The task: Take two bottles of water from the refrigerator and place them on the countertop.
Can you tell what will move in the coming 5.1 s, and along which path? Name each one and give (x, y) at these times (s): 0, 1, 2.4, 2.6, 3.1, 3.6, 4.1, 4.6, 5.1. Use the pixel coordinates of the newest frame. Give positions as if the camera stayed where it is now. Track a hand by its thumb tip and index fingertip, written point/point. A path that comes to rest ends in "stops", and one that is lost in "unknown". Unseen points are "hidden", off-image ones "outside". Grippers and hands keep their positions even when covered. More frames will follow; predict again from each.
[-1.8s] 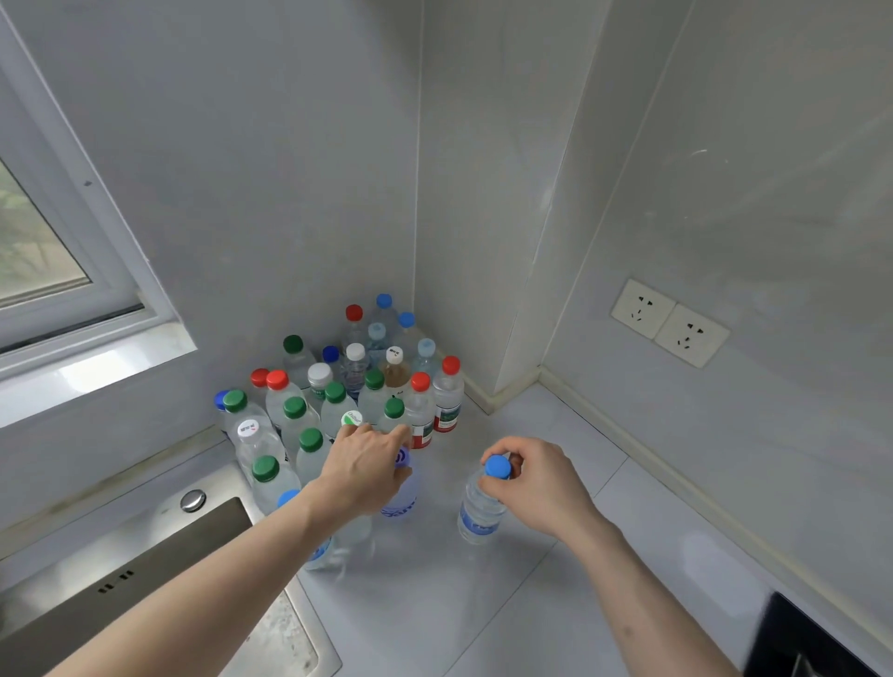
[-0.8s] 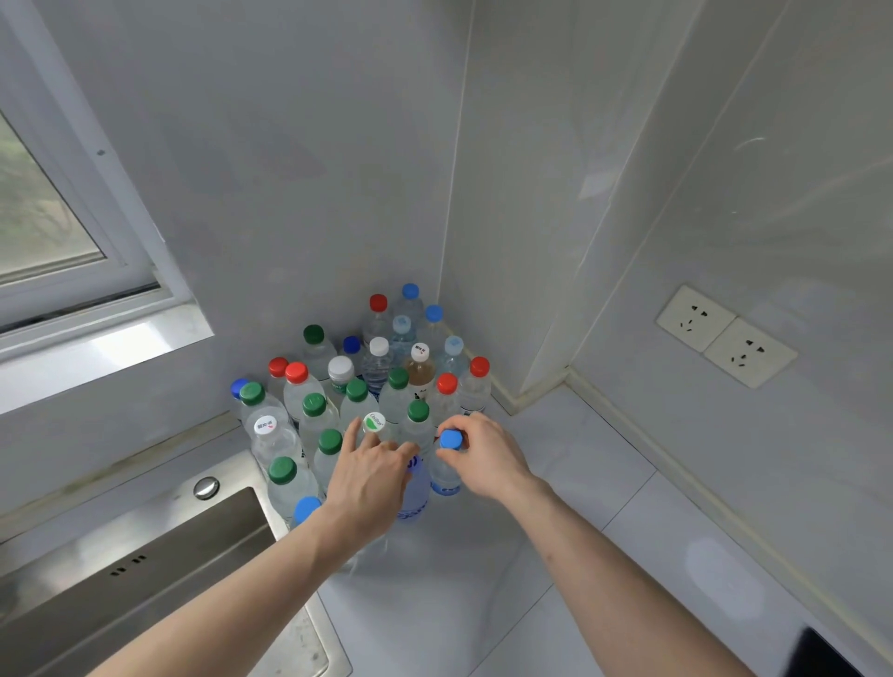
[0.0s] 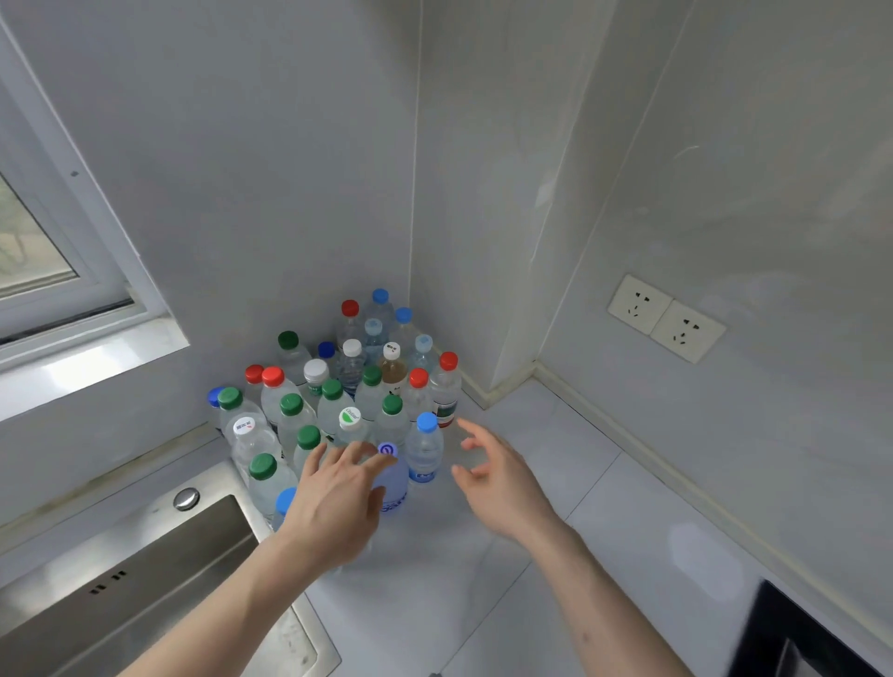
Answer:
left hand: (382, 480)/(396, 446) outside unknown
right hand: (458, 461)/(457, 415) outside unknown

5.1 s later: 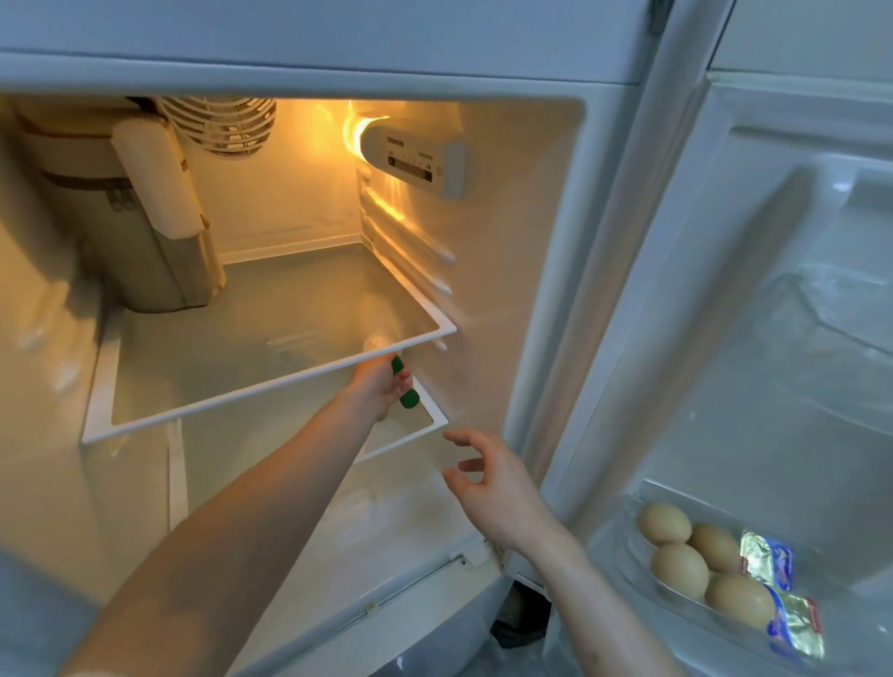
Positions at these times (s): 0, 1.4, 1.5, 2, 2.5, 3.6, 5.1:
water bottle with green cap and green-white label: (385, 353) (286, 486) (284, 496) outside outside hidden hidden
water bottle with green cap and green-white label: (405, 392) (376, 399) (377, 407) (376, 530) outside hidden hidden
left hand: (394, 353)/(400, 357) (242, 496)/(233, 512) (238, 504)/(225, 522) outside outside unknown
right hand: (448, 466)/(444, 429) (366, 448)/(367, 434) (365, 448)/(368, 437) (384, 471)/(381, 474) outside unknown

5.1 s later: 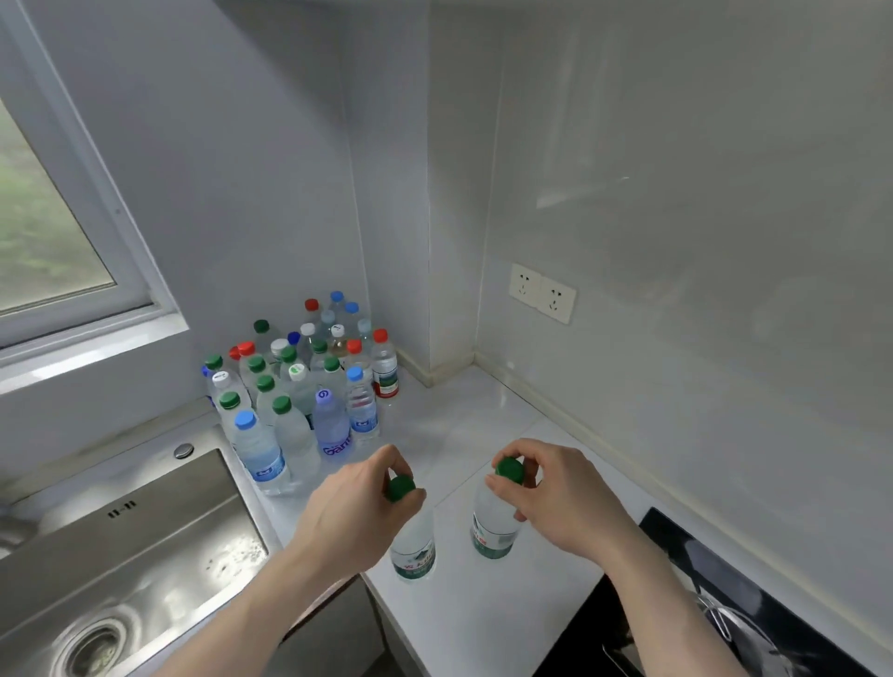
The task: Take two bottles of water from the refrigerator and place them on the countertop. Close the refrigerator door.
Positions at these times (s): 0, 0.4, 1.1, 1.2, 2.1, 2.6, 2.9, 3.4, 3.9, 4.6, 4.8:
water bottle with green cap and green-white label: (410, 532) (392, 473) (396, 414) (397, 406) (390, 395) (389, 387) (385, 390) (385, 390) (385, 390) hidden hidden
water bottle with green cap and green-white label: (498, 512) (453, 460) (436, 432) (436, 429) (410, 376) (406, 374) (405, 374) (405, 374) (405, 374) hidden hidden
left hand: (424, 482)/(406, 478) (397, 427)/(386, 422) (400, 376)/(391, 369) (399, 373)/(391, 367) (379, 363)/(383, 355) (368, 378)/(382, 351) (353, 373)/(369, 348) (314, 422)/(331, 394) (438, 461)/(467, 439) unknown
right hand: (488, 474)/(497, 475) (448, 423)/(453, 424) (432, 400)/(435, 398) (434, 396)/(437, 395) (408, 352)/(408, 349) (411, 350)/(403, 338) (412, 357)/(407, 330) (391, 426)/(399, 392) (490, 523)/(518, 481) unknown

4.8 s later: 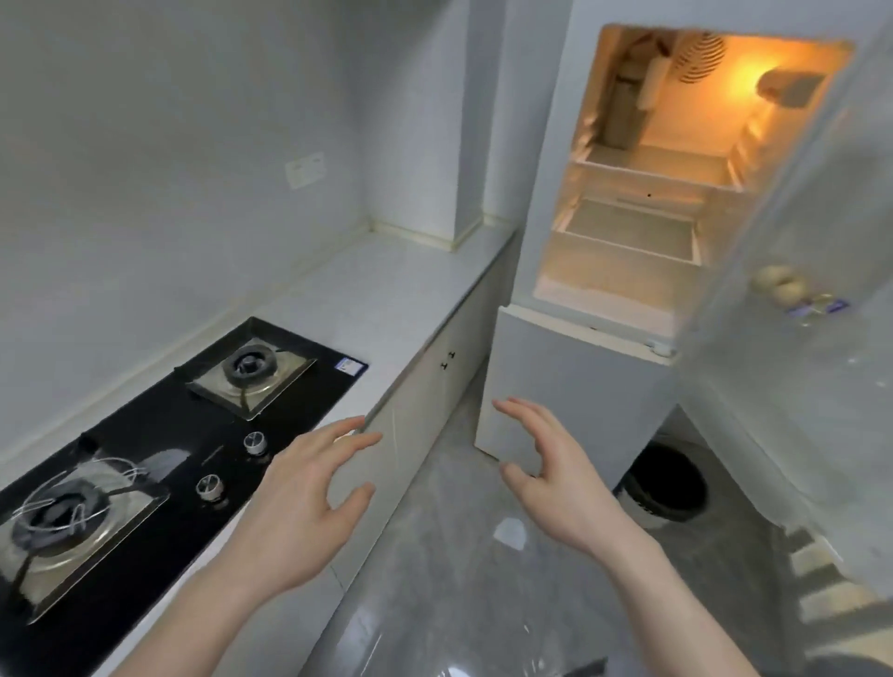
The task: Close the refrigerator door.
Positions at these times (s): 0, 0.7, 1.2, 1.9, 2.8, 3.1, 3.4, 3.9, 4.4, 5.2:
white refrigerator door: (809, 307) (809, 307) (809, 307) (809, 307) outside (829, 197) (732, 173) (665, 171) (669, 148) (674, 139)
left hand: (370, 482)/(379, 433) (598, 328)/(619, 299) (754, 278)/(789, 235) (816, 311)/(841, 256) (689, 341)/(698, 295) (641, 334)/(655, 288) (619, 307)/(619, 257) (544, 236)/(540, 231) (518, 194)/(523, 187) (525, 170)/(528, 170)
right hand: (511, 464)/(494, 401) (794, 350)/(829, 295) outside outside outside (802, 223)/(858, 168) (685, 217)/(714, 163) (641, 185)/(665, 131) (604, 186)/(641, 125) (596, 186)/(624, 126)

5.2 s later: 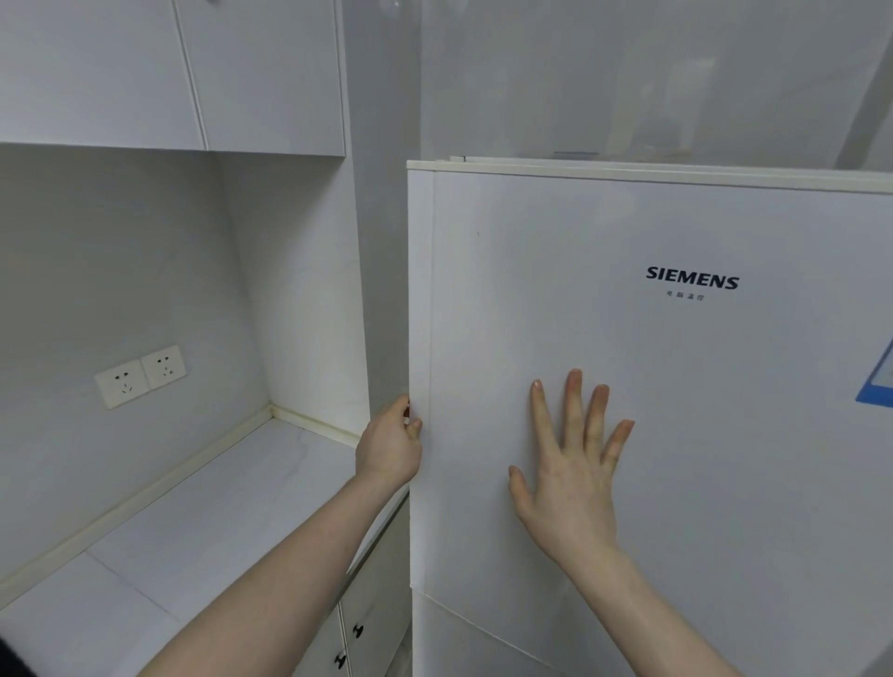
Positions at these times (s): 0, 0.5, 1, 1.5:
white refrigerator door: (642, 426) (632, 423) (647, 442) (579, 522)
left hand: (410, 418)/(415, 416) (413, 416)/(403, 404) (402, 464)/(424, 390) outside
right hand: (518, 467)/(549, 382) (520, 464)/(546, 381) (527, 476)/(544, 383) outside/(331, 574)

